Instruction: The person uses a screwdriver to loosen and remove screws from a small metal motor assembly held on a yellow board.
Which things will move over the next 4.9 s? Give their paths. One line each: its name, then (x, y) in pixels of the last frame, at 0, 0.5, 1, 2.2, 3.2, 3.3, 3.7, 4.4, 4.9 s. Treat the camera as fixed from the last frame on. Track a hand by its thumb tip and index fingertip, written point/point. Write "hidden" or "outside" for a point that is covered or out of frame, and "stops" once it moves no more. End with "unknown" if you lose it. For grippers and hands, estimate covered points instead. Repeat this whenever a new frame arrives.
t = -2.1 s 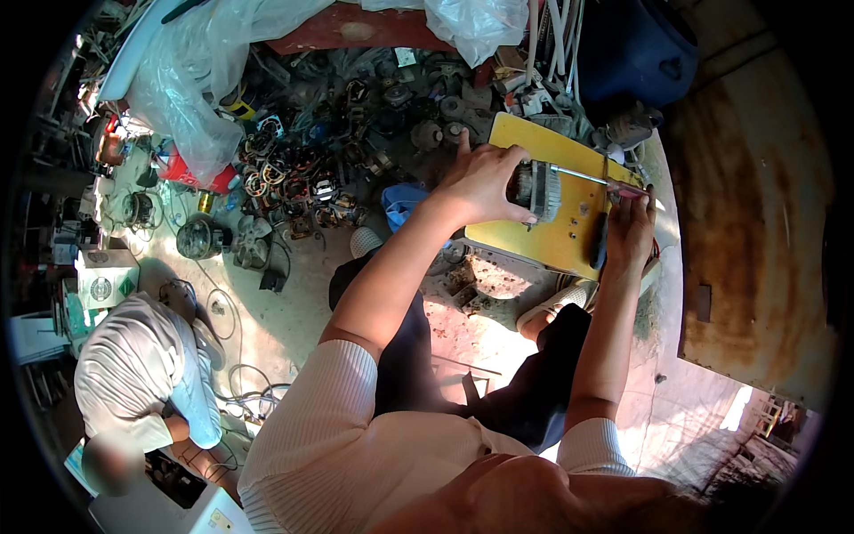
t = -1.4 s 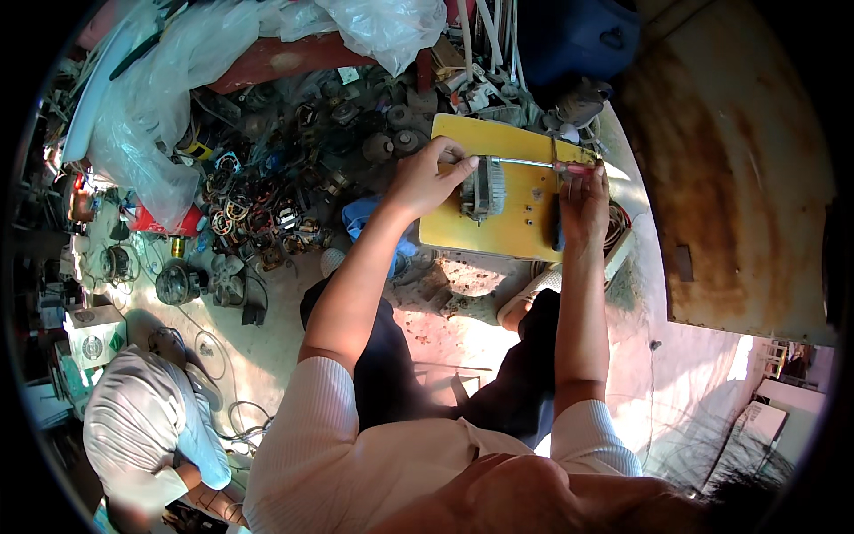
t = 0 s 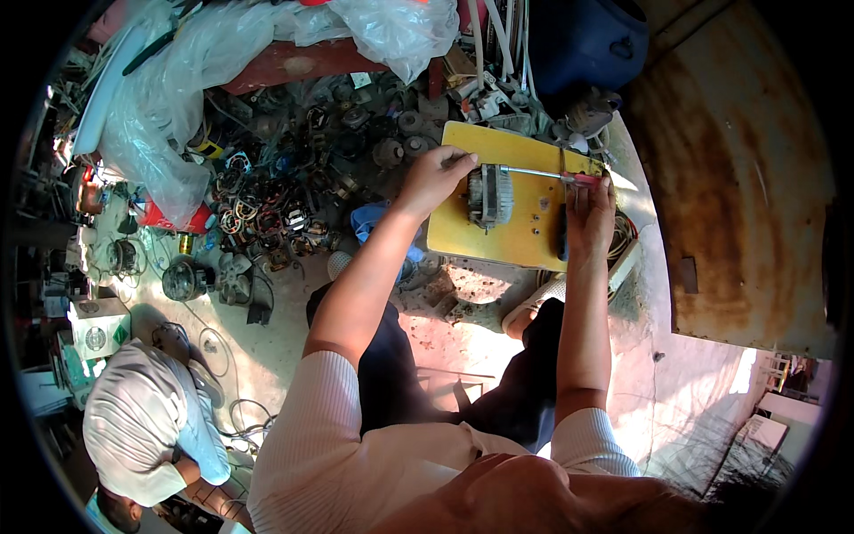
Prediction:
red-handled screwdriver: (558, 176) (559, 178) (562, 176) (563, 175) (581, 202) (567, 231) (526, 219) (568, 209) (602, 238)
left hand: (475, 158)/(472, 160) (477, 162)/(475, 162) (480, 162)/(476, 168) (479, 161)/(474, 163) (463, 163)/(459, 161) (463, 165)/(460, 162) (466, 164)/(460, 163) (524, 208)/(523, 199) (511, 155)/(496, 133)
right hand: (603, 183)/(602, 172) (600, 179)/(598, 176) (600, 183)/(603, 176) (604, 184)/(604, 173) (624, 181)/(614, 180) (598, 169)/(586, 173) (506, 166)/(506, 175) (549, 207)/(564, 217) (638, 180)/(609, 190)

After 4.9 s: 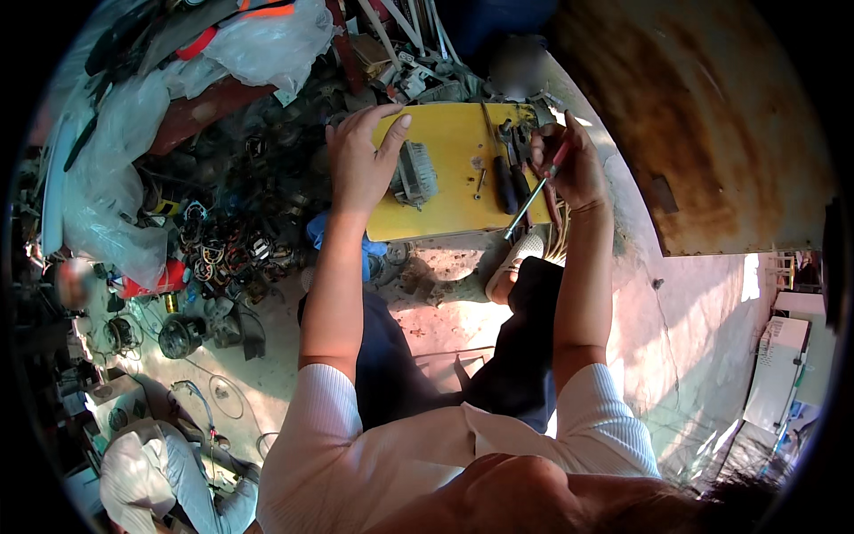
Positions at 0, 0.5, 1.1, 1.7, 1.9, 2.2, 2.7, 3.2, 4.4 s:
red-handled screwdriver: (544, 180) (492, 166) (493, 174) (494, 172) (495, 172) (497, 167) stops
left hand: (417, 126)/(400, 109) (406, 206)/(391, 137) (401, 199)/(396, 140) (402, 200)/(395, 142) stops
right hand: (566, 110)/(537, 129) (541, 130)/(523, 149) (544, 154)/(530, 164) (549, 164)/(545, 150) (553, 165)/(549, 148) (555, 161)/(551, 144) stops

